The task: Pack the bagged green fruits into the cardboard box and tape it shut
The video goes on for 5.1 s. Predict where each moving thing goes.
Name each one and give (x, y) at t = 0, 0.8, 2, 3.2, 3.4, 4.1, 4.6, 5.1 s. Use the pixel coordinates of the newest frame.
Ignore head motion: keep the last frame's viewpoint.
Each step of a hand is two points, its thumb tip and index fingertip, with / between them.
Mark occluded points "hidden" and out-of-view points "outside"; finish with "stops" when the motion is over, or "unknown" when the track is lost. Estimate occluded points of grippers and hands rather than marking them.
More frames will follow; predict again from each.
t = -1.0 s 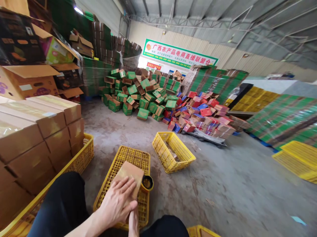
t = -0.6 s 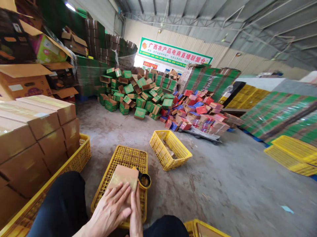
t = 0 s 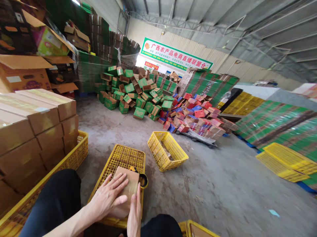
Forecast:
left hand: (125, 199)/(130, 179) (123, 188)/(125, 170) (117, 200)/(120, 179) (118, 200)/(119, 177) (120, 204)/(118, 177) (115, 204)/(120, 177) (123, 211)/(128, 179) (125, 211)/(133, 180)
right hand: (134, 194)/(138, 183) (123, 190)/(126, 176) (115, 197)/(125, 180) (118, 188)/(121, 174) (121, 188)/(126, 175) (127, 190)/(135, 177) (129, 191)/(136, 178) (128, 192)/(138, 178)

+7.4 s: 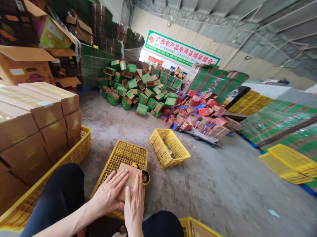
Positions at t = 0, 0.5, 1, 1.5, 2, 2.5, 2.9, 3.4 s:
left hand: (126, 206)/(129, 175) (124, 198)/(129, 176) (123, 195)/(128, 174) (126, 201)/(128, 174) (124, 203)/(129, 174) (126, 197)/(128, 174) (120, 194)/(128, 174) (119, 193)/(128, 174)
right hand: (128, 186)/(139, 174) (119, 196)/(131, 176) (119, 195)/(128, 178) (127, 196)/(135, 181) (127, 185)/(137, 174) (124, 186)/(128, 173) (119, 195)/(124, 181) (122, 192)/(123, 180)

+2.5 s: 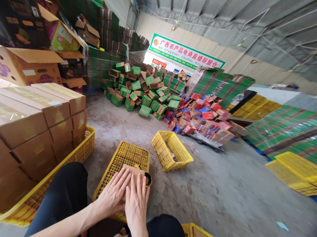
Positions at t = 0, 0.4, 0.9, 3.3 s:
left hand: (129, 198)/(132, 175) (123, 195)/(132, 176) (122, 194)/(131, 176) (119, 210)/(127, 187)
right hand: (127, 188)/(132, 175) (123, 197)/(128, 182) (125, 194)/(127, 182) (136, 180)/(139, 175)

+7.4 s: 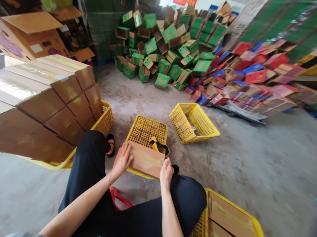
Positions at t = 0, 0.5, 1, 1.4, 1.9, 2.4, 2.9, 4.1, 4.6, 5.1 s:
left hand: (132, 156)/(131, 146) (142, 166)/(146, 156) (140, 165)/(143, 154) (143, 167)/(145, 157) (146, 165)/(147, 153) (131, 159)/(127, 146) (135, 167)/(129, 150) (130, 166)/(132, 153) (132, 167)/(128, 151) (140, 176)/(140, 157)
right hand: (165, 159)/(164, 157) (145, 164)/(147, 156) (146, 162)/(145, 155) (150, 160)/(151, 153) (151, 160)/(151, 154) (149, 161)/(150, 154) (142, 165)/(146, 157) (126, 155)/(129, 148) (147, 164)/(154, 158) (157, 166)/(162, 161)

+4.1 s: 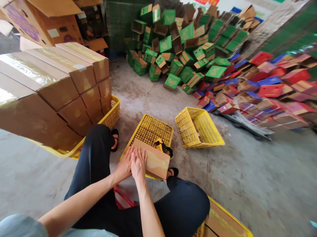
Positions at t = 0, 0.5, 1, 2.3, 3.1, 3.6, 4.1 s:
left hand: (135, 164)/(138, 152) (138, 166)/(136, 150) (144, 176)/(146, 157) (152, 180)/(161, 165) (140, 170)/(140, 150) (157, 184)/(162, 163) (156, 182)/(161, 164)
right hand: (133, 153)/(136, 147) (153, 166)/(160, 160) (162, 169)/(167, 164) (166, 172)/(163, 167) (164, 169)/(164, 165) stops

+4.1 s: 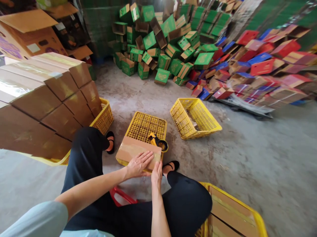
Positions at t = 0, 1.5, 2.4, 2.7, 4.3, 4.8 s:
left hand: (151, 175)/(154, 156) (123, 149)/(127, 146) (132, 158)/(131, 144) (133, 157)/(132, 145) (127, 149)/(125, 137) (144, 168)/(142, 143)
right hand: (157, 162)/(158, 159) (124, 154)/(123, 143) (156, 161)/(160, 155) (159, 161)/(164, 156) unknown

